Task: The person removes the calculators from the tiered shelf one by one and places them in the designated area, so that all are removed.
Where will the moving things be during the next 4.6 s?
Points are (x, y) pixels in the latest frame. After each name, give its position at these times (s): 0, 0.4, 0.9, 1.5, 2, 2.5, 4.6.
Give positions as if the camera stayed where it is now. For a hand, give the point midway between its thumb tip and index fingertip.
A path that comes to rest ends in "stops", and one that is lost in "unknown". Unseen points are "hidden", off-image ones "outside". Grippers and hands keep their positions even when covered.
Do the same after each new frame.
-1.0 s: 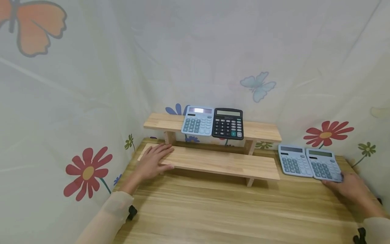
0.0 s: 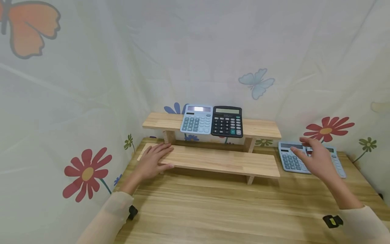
black calculator: (227, 121) (227, 121) (227, 121) (228, 123) (231, 126) (244, 129) (308, 186)
right hand: (289, 143) (248, 144) (231, 139) (235, 137) (239, 136) (254, 137) (323, 199)

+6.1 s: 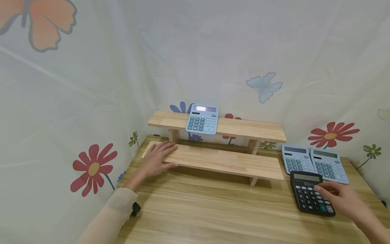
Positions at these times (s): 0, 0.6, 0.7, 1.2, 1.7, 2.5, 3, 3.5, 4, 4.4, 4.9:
light blue calculator: (202, 119) (202, 119) (202, 119) (202, 119) (203, 120) (207, 124) (212, 127) (211, 125) (213, 126) (235, 126) (265, 129)
right hand: (304, 183) (243, 155) (237, 151) (219, 137) (210, 133) (212, 138) (219, 142) (217, 139) (218, 136) (241, 135) (270, 138)

